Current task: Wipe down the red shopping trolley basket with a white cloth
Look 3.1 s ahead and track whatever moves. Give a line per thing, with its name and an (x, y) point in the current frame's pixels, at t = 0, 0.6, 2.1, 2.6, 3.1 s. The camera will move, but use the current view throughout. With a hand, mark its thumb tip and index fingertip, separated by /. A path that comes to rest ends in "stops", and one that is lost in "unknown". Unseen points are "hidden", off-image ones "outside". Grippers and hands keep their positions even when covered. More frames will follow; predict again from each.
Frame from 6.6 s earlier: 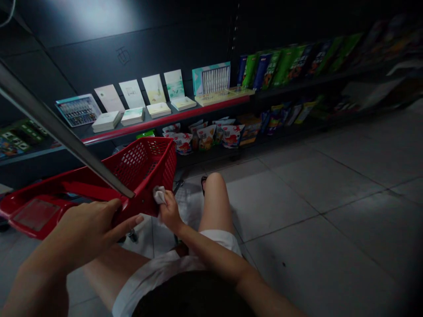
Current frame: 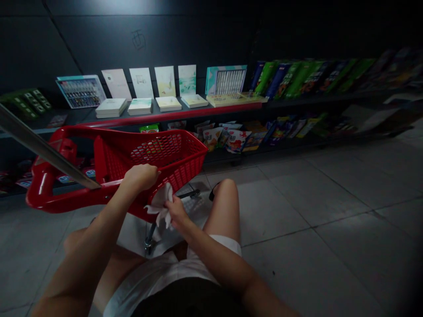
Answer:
red shopping trolley: (135, 169) (137, 169) (109, 176) stops
white cloth: (161, 204) (168, 167) (219, 168) (214, 163) (184, 187)
left hand: (160, 172)/(153, 175) (156, 177)/(153, 180) (189, 206)/(178, 203) (189, 199)/(180, 198) (186, 203)/(177, 201)
right hand: (167, 195)/(167, 184) (179, 169)/(172, 165) (218, 161)/(217, 157) (219, 161)/(219, 157) (190, 189)/(181, 187)

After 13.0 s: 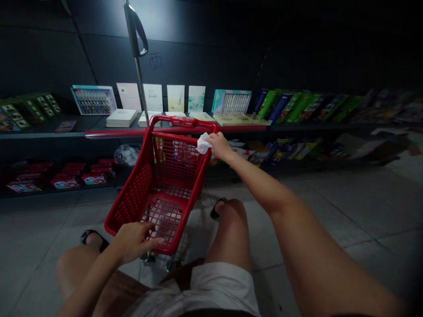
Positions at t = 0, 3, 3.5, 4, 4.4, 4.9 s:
red shopping trolley: (165, 192) (161, 191) (162, 193) (154, 194) (152, 192) (140, 185)
white cloth: (204, 144) hidden hidden (178, 214) (192, 158) (213, 140)
left hand: (164, 238)/(154, 237) (168, 230)/(161, 239) (158, 224)/(156, 239) (149, 225)/(155, 233) (153, 239)/(150, 243) (153, 206)/(144, 204)

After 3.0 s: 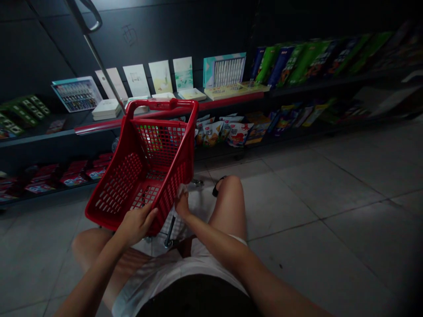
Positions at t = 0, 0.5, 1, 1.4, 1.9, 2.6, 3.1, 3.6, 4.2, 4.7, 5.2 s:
red shopping trolley: (147, 176) (147, 177) (140, 179) (138, 178) (126, 173) (124, 172) (127, 170) (129, 170) (136, 174) (140, 175) (132, 169)
white cloth: hidden hidden (159, 194) (175, 139) (193, 117) (176, 138) (181, 163) (184, 182) (201, 138) (206, 145) (208, 118)
left hand: (156, 210)/(152, 218) (145, 205)/(147, 218) (135, 207)/(147, 213) (143, 219)/(142, 222) (139, 190)/(134, 190) (145, 175)/(138, 183) (150, 174)/(143, 182) (155, 173)/(147, 181) (152, 181)/(143, 190) (145, 187)/(135, 193) (186, 187)/(179, 176)

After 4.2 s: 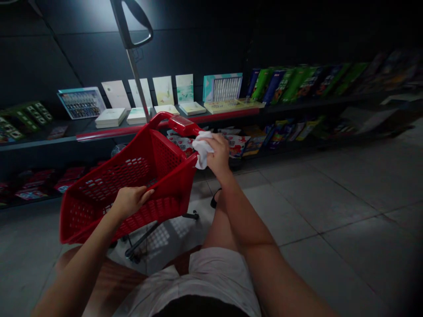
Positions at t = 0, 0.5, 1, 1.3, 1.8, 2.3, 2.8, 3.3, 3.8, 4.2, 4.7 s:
red shopping trolley: (137, 183) (141, 184) (135, 179) (132, 180) (126, 185) (124, 188) (117, 188) (114, 191) (121, 195) (133, 193) (137, 197)
white cloth: (203, 150) (209, 157) (212, 133) (188, 144) (189, 147) (168, 132) (146, 191) (158, 210) (189, 147) (200, 136) (204, 160)
left hand: (153, 191)/(143, 200) (145, 197)/(135, 203) (189, 199)/(182, 187) (181, 203)/(177, 194) (164, 224)/(160, 213) (160, 239)/(154, 222) (157, 246)/(150, 228) (157, 242)/(135, 220) (189, 267)/(178, 222) (190, 238)/(182, 239) (59, 278)/(90, 249)
right hand: (212, 148)/(202, 139) (215, 156)/(204, 156) (207, 137)/(206, 128) (194, 145)/(183, 143) (191, 148)/(183, 144) (169, 129)/(169, 130) (161, 202)/(157, 196) (145, 209)/(138, 207) (194, 148)/(183, 149) (205, 139)/(200, 141) (209, 161)/(204, 165)

